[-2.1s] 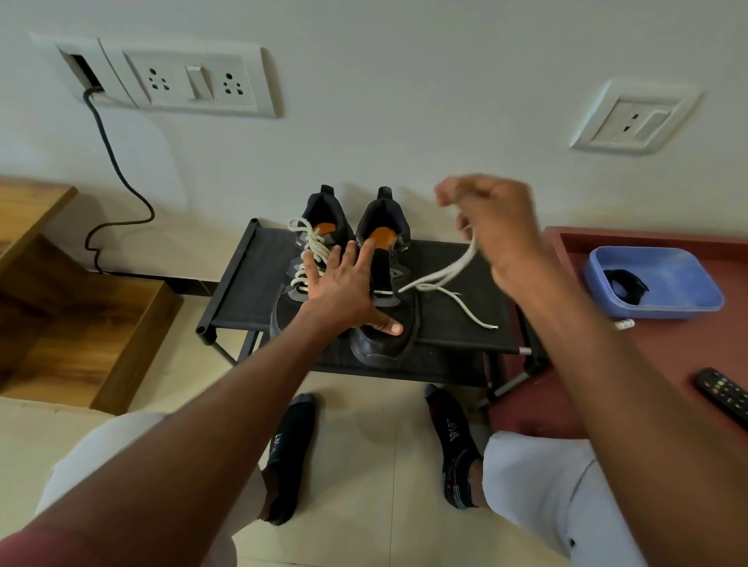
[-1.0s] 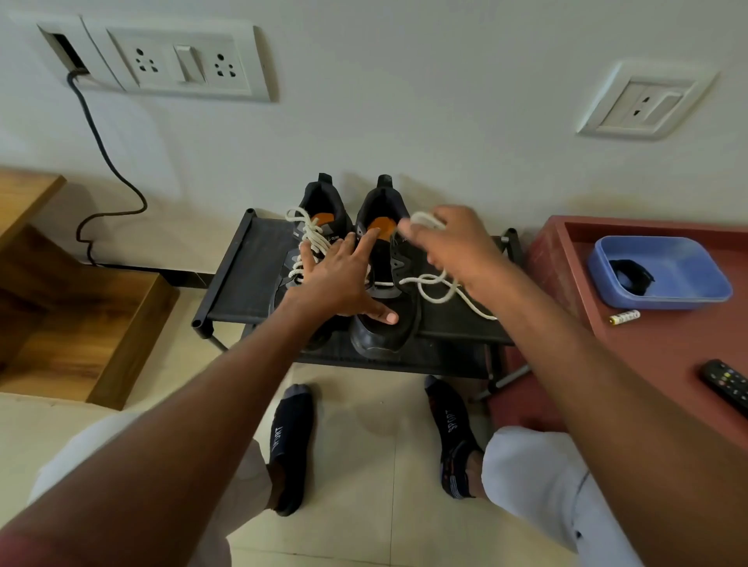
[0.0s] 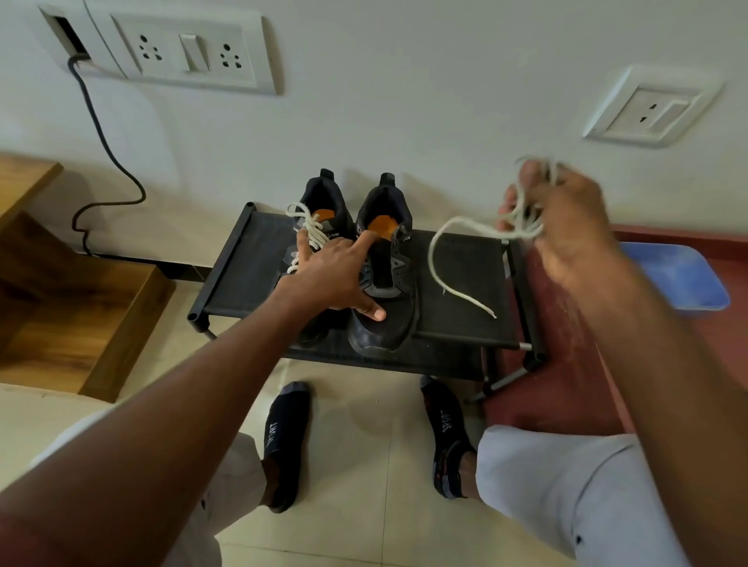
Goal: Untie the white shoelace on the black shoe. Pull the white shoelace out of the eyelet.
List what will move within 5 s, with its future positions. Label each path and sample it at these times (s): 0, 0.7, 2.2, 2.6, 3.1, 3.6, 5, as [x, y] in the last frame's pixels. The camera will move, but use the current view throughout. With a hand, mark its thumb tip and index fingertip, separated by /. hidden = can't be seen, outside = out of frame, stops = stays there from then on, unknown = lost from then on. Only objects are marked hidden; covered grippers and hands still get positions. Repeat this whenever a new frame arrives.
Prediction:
white shoelace: [505, 231] [472, 265] [451, 262] stops
white shoelace: [309, 230] [309, 230] [299, 243] [300, 240] [302, 230] [301, 238] [302, 239]
left hand: [386, 313]/[374, 237] [411, 262]/[391, 224] [307, 199]/[309, 209] [313, 204]/[310, 215] [228, 169]/[236, 169] [297, 223]/[282, 235] [258, 210]/[257, 211]
right hand: [524, 165]/[515, 173] [430, 312]/[436, 292] [313, 234]/[321, 221] [317, 226]/[317, 225] [342, 221]/[332, 227] [344, 217]/[330, 228] [380, 217]/[393, 215]

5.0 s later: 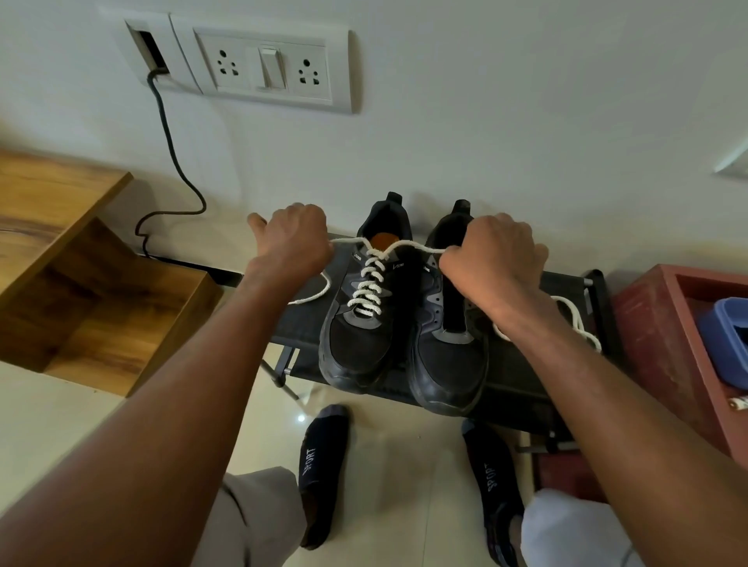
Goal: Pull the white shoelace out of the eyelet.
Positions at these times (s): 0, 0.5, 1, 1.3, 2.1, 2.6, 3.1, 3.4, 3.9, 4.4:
left hand: [321, 235]/[319, 235] [375, 255]/[378, 242] [365, 248]/[365, 243] [369, 249]/[373, 246] [327, 137]/[332, 147] [312, 250]/[298, 257] [369, 278]/[385, 241] [378, 266]/[373, 255] [393, 258]/[387, 253] [362, 237]/[357, 242]
right hand: [457, 253]/[472, 252] [394, 241]/[401, 245] [382, 254]/[379, 247] [384, 252]/[381, 245] [387, 215]/[383, 231] [472, 230]/[490, 226] [361, 308]/[392, 230] [357, 332]/[390, 242] [358, 331]/[394, 241] [360, 330]/[396, 243]

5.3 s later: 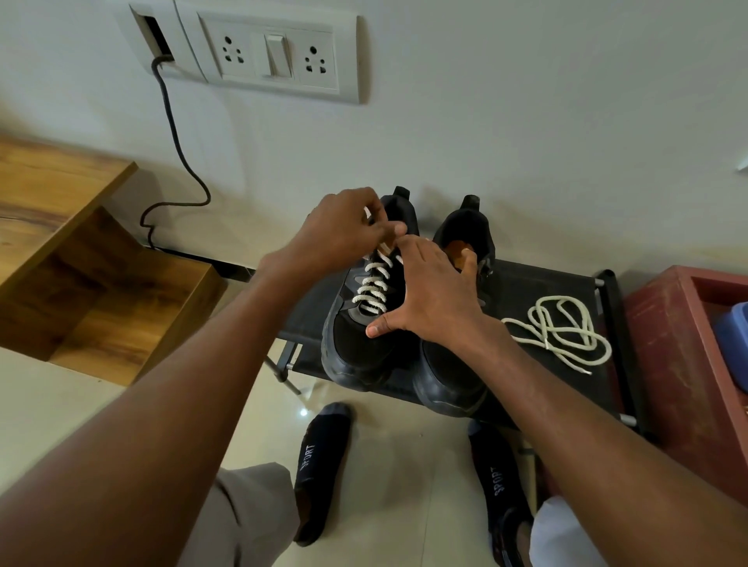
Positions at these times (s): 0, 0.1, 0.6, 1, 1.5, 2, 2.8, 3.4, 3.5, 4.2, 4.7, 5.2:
left hand: [398, 231]/[381, 231] [389, 246]/[381, 241] [378, 241]/[379, 238] [378, 173]/[375, 182] [385, 248]/[383, 242] [338, 183]/[341, 184] [381, 298]/[377, 236] [382, 293]/[370, 222] [382, 293]/[369, 223] [385, 294]/[375, 230] [382, 297]/[369, 214] [390, 289]/[391, 246]
right hand: [361, 328]/[396, 240] [362, 329]/[396, 243] [361, 328]/[395, 242] [362, 329]/[399, 242] [364, 330]/[397, 241] [365, 329]/[399, 239] [383, 249]/[378, 248] [382, 252]/[376, 250] [392, 235]/[383, 240] [401, 218]/[392, 221] [381, 255]/[372, 246] [472, 168]/[455, 181]

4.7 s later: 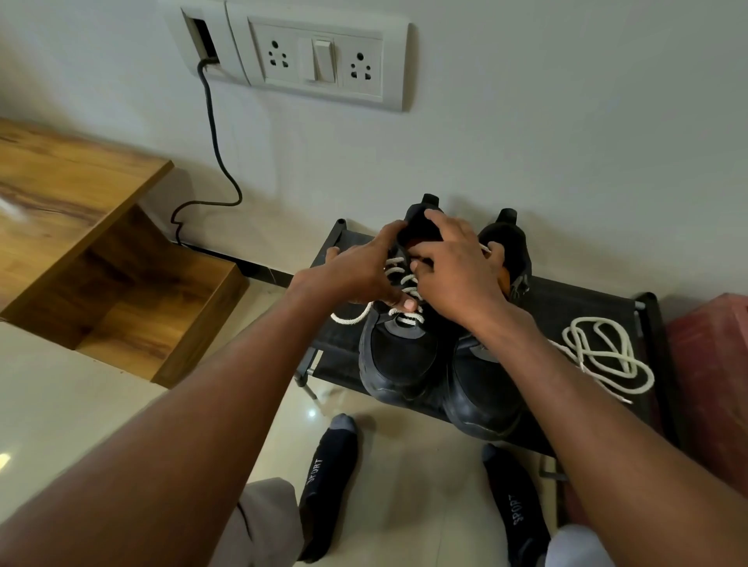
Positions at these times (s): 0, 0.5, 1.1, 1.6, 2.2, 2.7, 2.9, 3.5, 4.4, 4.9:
white shoelace: [406, 284] [417, 284] [409, 298] [409, 302] [410, 302] [415, 303] [417, 300] [412, 298] [412, 303] [417, 297]
left hand: [414, 308]/[404, 223] [424, 302]/[425, 257] [427, 281]/[419, 268] [425, 279]/[421, 264] [430, 272]/[421, 267] [426, 266]/[419, 258] [414, 273]/[410, 272] [410, 249]/[413, 261] [425, 276]/[412, 261] [435, 218]/[424, 214]
right hand: [414, 265]/[405, 256] [520, 182]/[500, 194] [420, 308]/[442, 246] [408, 344]/[438, 247] [408, 346]/[435, 251] [408, 346]/[438, 251] [410, 346]/[438, 252] [410, 348]/[437, 250] [410, 346]/[442, 248] [411, 346]/[447, 250]

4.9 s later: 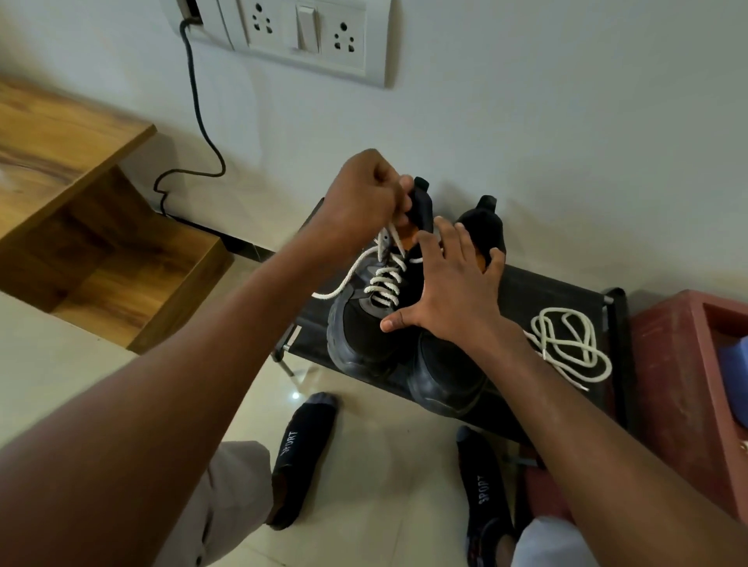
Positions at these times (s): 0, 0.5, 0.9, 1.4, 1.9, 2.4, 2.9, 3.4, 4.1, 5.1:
white shoelace: [386, 274] [387, 279] [385, 275] [384, 272] [375, 273] [368, 263] [377, 275] [381, 270] [381, 268] [376, 275]
left hand: [406, 196]/[396, 191] [392, 222]/[387, 224] [404, 221]/[391, 207] [365, 162]/[368, 162] [346, 208]/[333, 207] [374, 299]/[380, 212] [377, 301]/[377, 218] [375, 295]/[375, 217] [376, 296]/[375, 216] [380, 303]/[374, 226]
right hand: [378, 322]/[420, 231] [378, 324]/[417, 233] [378, 323]/[417, 231] [377, 322]/[416, 234] [379, 322]/[411, 233] [374, 256]/[384, 247] [389, 250]/[390, 246] [410, 247]/[414, 230] [413, 242]/[416, 218] [385, 250]/[376, 248]

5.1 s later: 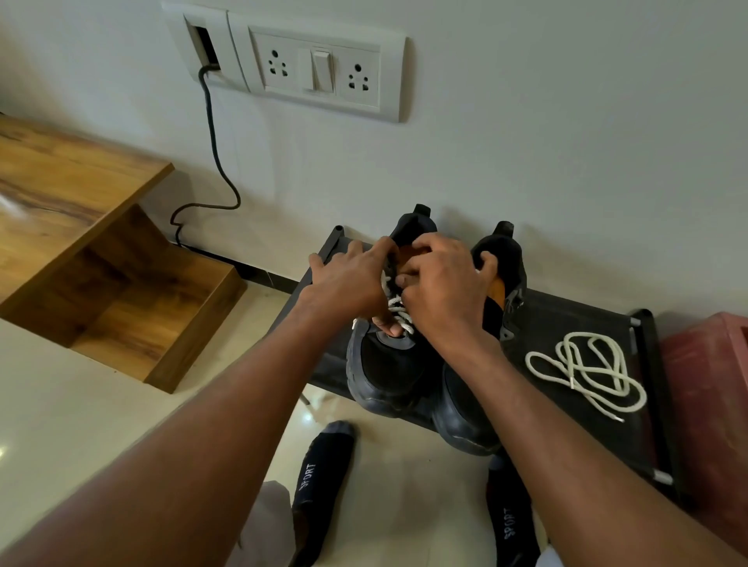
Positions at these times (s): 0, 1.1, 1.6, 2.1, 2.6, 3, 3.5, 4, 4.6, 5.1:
left hand: [402, 336]/[392, 257] [401, 338]/[393, 263] [399, 334]/[401, 260] [411, 299]/[410, 295] [405, 299]/[405, 295] [404, 296]/[403, 295] [422, 296]/[414, 285] [405, 269]/[396, 282] [422, 268]/[408, 267] [408, 225]/[405, 228]
right hand: [405, 281]/[396, 279] [407, 267]/[408, 278] [455, 237]/[447, 248] [442, 329]/[445, 347] [392, 358]/[424, 267] [391, 354]/[424, 261] [391, 354]/[426, 257] [393, 356]/[429, 261] stops

